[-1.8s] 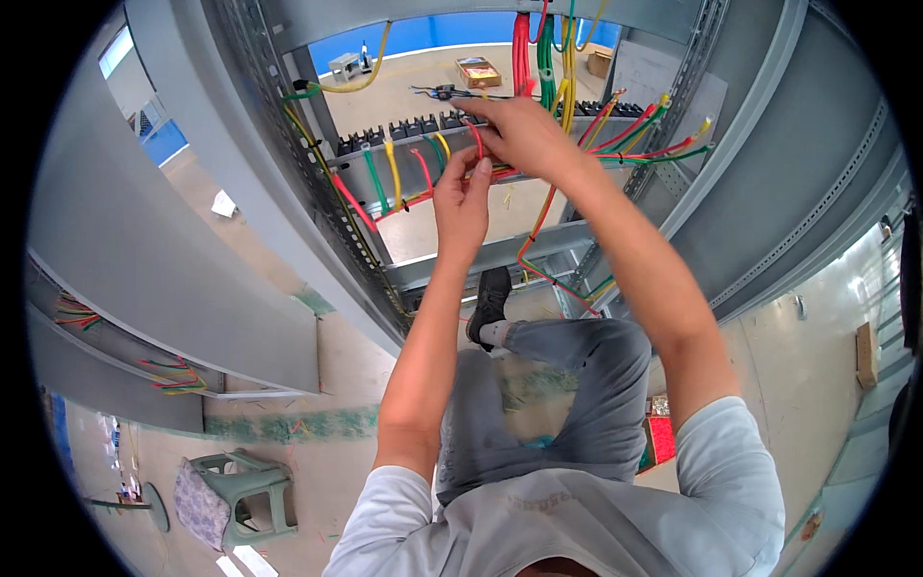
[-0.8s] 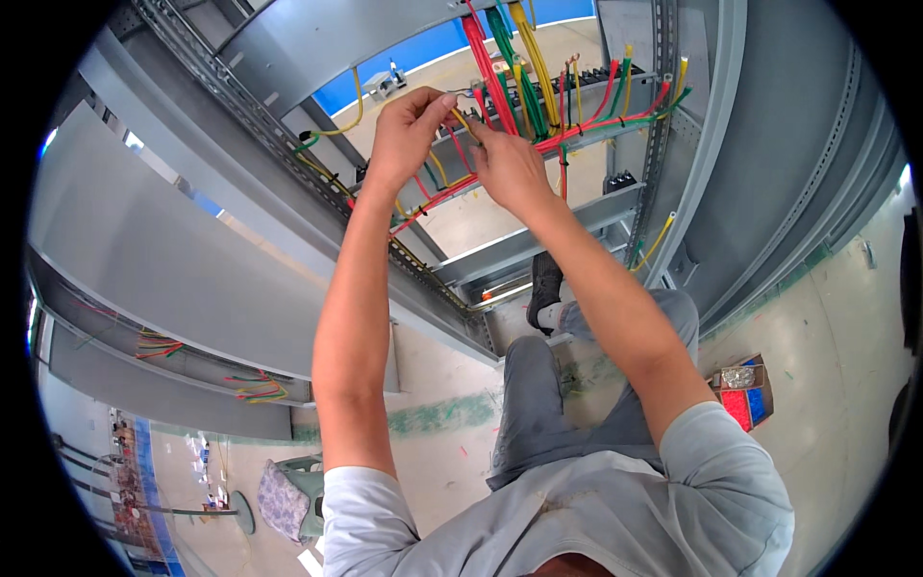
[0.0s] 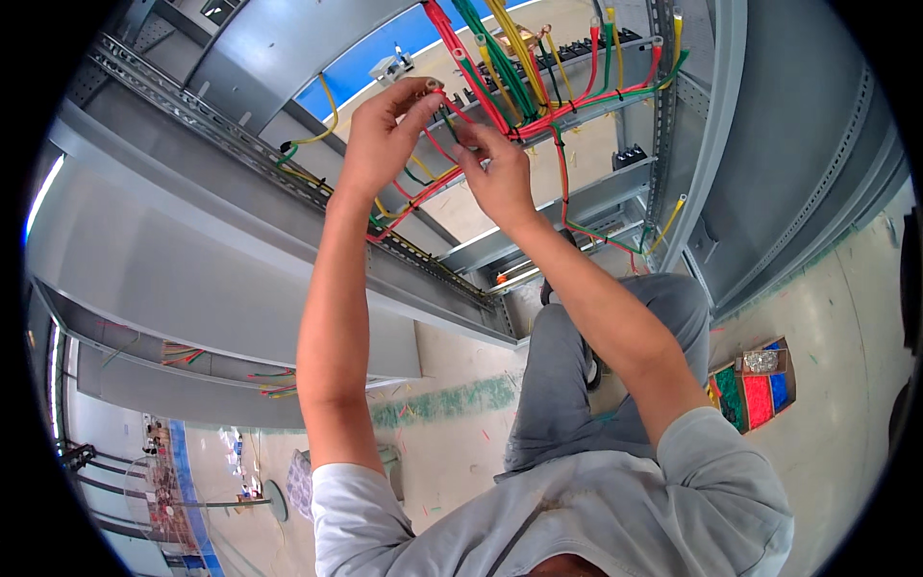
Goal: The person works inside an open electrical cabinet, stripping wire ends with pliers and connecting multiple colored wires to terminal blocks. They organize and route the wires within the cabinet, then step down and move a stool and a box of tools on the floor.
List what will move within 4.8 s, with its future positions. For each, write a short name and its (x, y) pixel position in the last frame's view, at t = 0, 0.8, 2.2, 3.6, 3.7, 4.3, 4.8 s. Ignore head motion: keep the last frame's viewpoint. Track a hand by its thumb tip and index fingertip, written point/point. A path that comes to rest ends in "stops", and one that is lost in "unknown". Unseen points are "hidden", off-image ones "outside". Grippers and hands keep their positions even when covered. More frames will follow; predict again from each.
thin green wire: (448, 125) (427, 130) (437, 122) (453, 120) (454, 120) (454, 135) (454, 135)
thin yellow wire: (433, 108) (433, 108) (433, 108) (433, 108) (433, 108) (446, 115) (455, 98)
left hand: (436, 101)/(438, 92) (410, 116)/(409, 113) (413, 103)/(421, 81) (428, 107)/(436, 99) (433, 101)/(436, 85) (438, 91)/(438, 73) (439, 64)/(446, 71)
right hand: (458, 147)/(461, 122) (439, 143)/(433, 138) (459, 144)/(448, 133) (465, 141)/(455, 130) (467, 142)/(460, 133) (476, 133)/(470, 119) (476, 126)/(471, 116)

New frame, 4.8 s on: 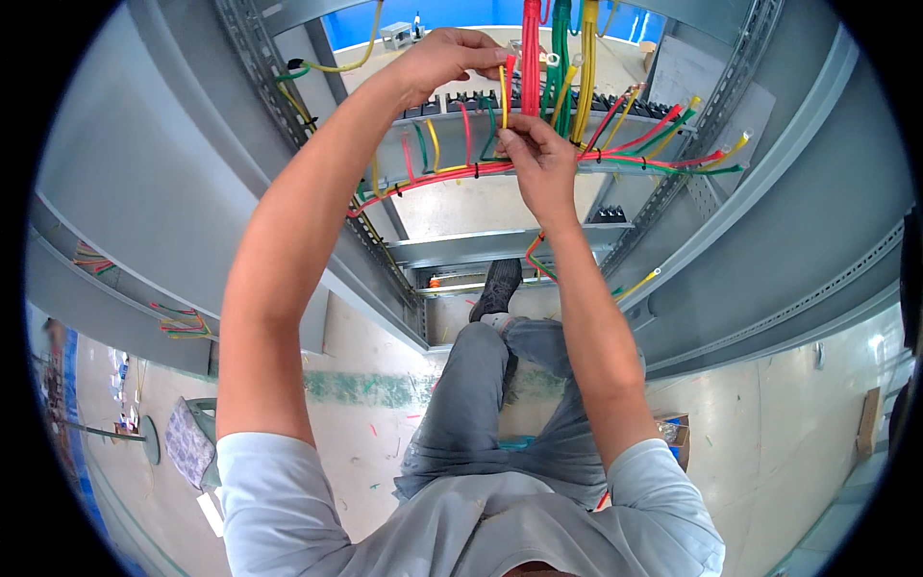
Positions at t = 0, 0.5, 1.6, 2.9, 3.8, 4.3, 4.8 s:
thin yellow wire: (503, 98) (500, 106) (497, 111) (506, 134) stops
thick red wire with ring lug: (511, 82) (511, 82) (511, 82) (513, 104) (528, 130) stops
left hand: (502, 56)/(502, 66) (492, 71)/(500, 75) (484, 96)/(488, 94) (504, 108)/(489, 72) (541, 66)/(538, 57) (562, 52)/(547, 48) (540, 74)/(549, 46)
right hand: (505, 134)/(503, 122) (503, 136)/(502, 123) (502, 134)/(500, 122) (506, 138)/(501, 122) (538, 133)/(545, 110) (537, 127)/(537, 113) (534, 126)/(533, 113)

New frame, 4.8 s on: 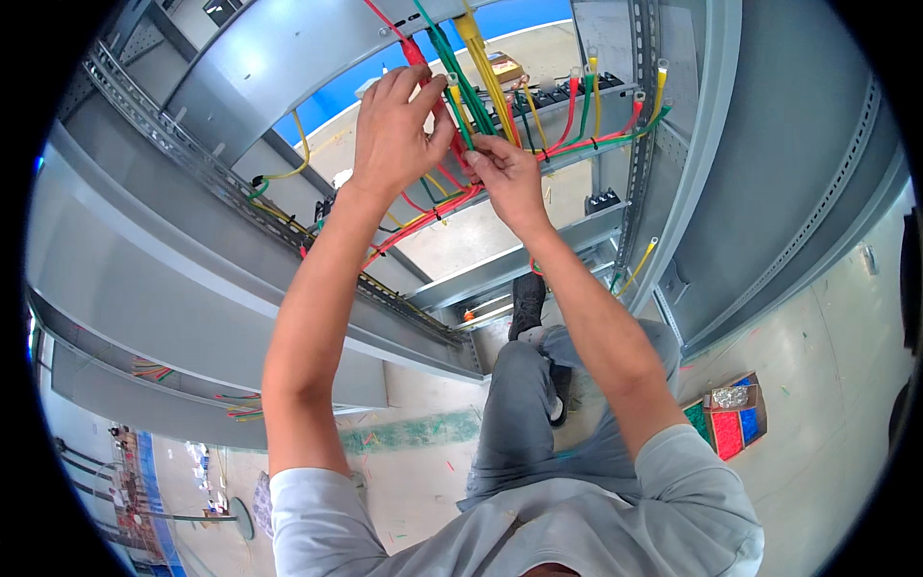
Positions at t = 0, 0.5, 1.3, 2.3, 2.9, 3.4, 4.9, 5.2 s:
thick yellow wire with ring lug: (460, 107) (460, 107) (460, 107) (464, 118) (466, 120) (465, 137) (479, 148) (479, 148)
left hand: (446, 110)/(442, 82) (450, 133)/(449, 105) (469, 144)/(457, 103) (441, 95)/(459, 70) (445, 124)/(456, 90) (476, 162)/(455, 108) (503, 110)/(504, 83) (496, 78)/(489, 72)
right hand: (471, 156)/(468, 143) (472, 159)/(468, 146) (471, 155)/(465, 140) (473, 143)/(474, 133) (473, 147)/(473, 140) (473, 163)/(473, 152) (525, 158)/(526, 145) (509, 148)/(508, 137)

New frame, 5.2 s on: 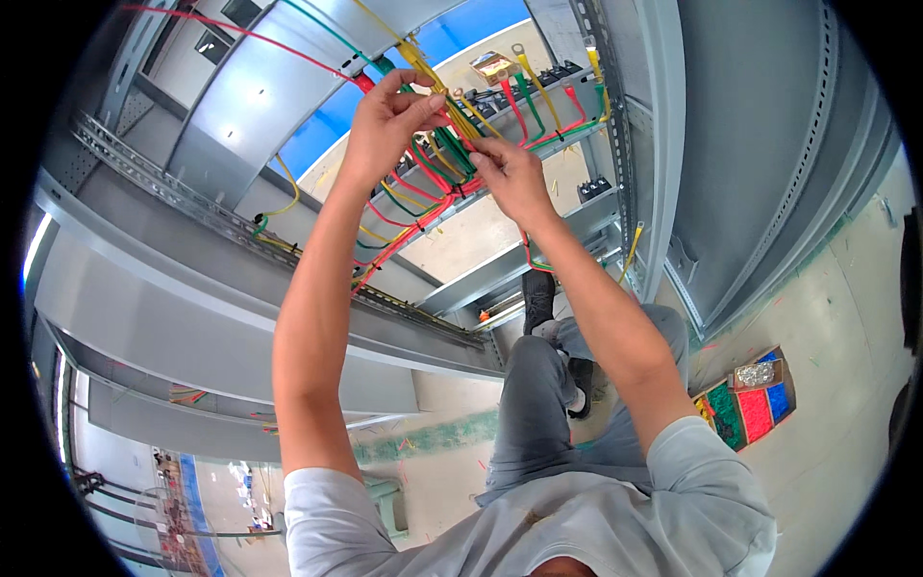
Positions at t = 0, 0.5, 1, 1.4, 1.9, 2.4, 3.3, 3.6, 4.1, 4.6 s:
thin green wire: (479, 131) (479, 131) (479, 131) (479, 131) (479, 131) (479, 131) (479, 131) (479, 131) (470, 110) (469, 115)
left hand: (440, 95)/(437, 89) (440, 110)/(426, 79) (451, 132)/(429, 97) (453, 139)/(443, 115) (440, 127)/(439, 114) (438, 128)/(438, 125) (460, 149)/(437, 118) (460, 105)/(454, 97) (455, 74)/(457, 77) (450, 91)/(453, 61)
right hand: (475, 155)/(475, 144) (476, 153)/(471, 145) (476, 152)/(470, 142) (475, 155)/(469, 144) (472, 160)/(466, 153) (469, 160)/(465, 153) (467, 154)/(461, 146) (494, 147)/(493, 133) (484, 134)/(482, 124) (482, 133)/(481, 126)

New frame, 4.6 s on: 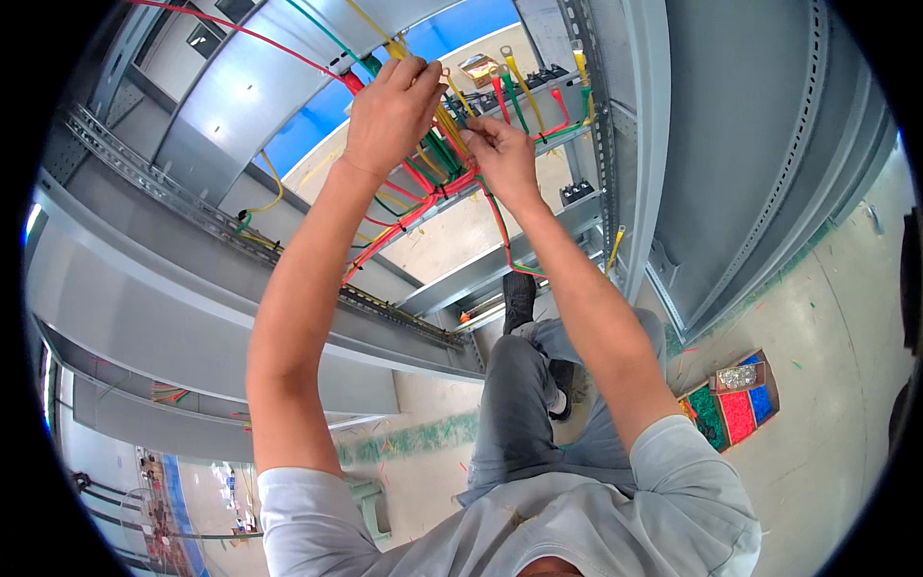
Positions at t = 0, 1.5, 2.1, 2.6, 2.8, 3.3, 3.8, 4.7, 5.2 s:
thin green wire: (454, 117) (459, 124) (457, 127) (464, 129) (467, 130) (474, 133) (474, 133) (474, 133) hidden
thin yellow wire: (460, 97) (460, 97) (460, 97) (461, 106) (472, 115) (474, 102) (471, 103) (479, 108) (474, 121)
left hand: (436, 92)/(441, 62) (446, 116)/(442, 109) (467, 133)/(449, 105) (462, 115)/(454, 107) (456, 83)/(457, 75) (469, 61)/(471, 68) (450, 90)/(454, 72) (467, 98)/(480, 92) (442, 110)/(455, 89)
right hand: (467, 135)/(465, 128) (466, 138)/(467, 128) (476, 143)/(471, 129) (477, 147)/(475, 134) (489, 139)/(488, 121) (485, 127)/(483, 120) (483, 122)/(482, 118) (482, 126)/(479, 119) (480, 137)/(479, 126)

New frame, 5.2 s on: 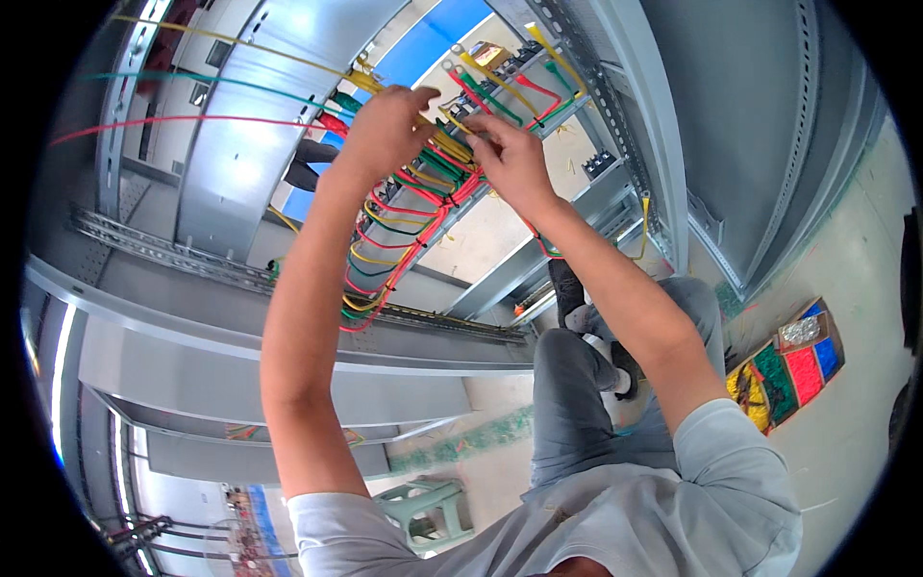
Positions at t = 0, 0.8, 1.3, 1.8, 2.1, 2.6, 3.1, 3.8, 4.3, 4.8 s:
thick red wire with ring lug: (472, 94) (472, 94) (472, 94) (465, 90) (464, 91) (481, 98) (480, 106) stops
thick green wire with ring lug: (490, 100) (490, 100) (490, 100) (490, 100) (490, 100) (490, 100) (490, 100) (475, 74) (493, 88) hidden
left hand: (427, 121)/(434, 96) (436, 110)/(427, 112) (439, 102)/(442, 77) (438, 57)/(437, 46) (438, 81)/(434, 54) (468, 93)/(461, 90) (450, 91)/(460, 83) (453, 36)/(458, 38) (479, 69)/(470, 78) (464, 47)/(461, 27)
right hand: (472, 138)/(469, 127) (464, 139)/(459, 133) (491, 147)/(485, 129) (489, 112)/(487, 102) (491, 112)/(489, 104) (490, 115)/(488, 104) (500, 125)/(497, 107) (508, 106)/(503, 92) (507, 110)/(505, 99) (513, 116)/(510, 96)

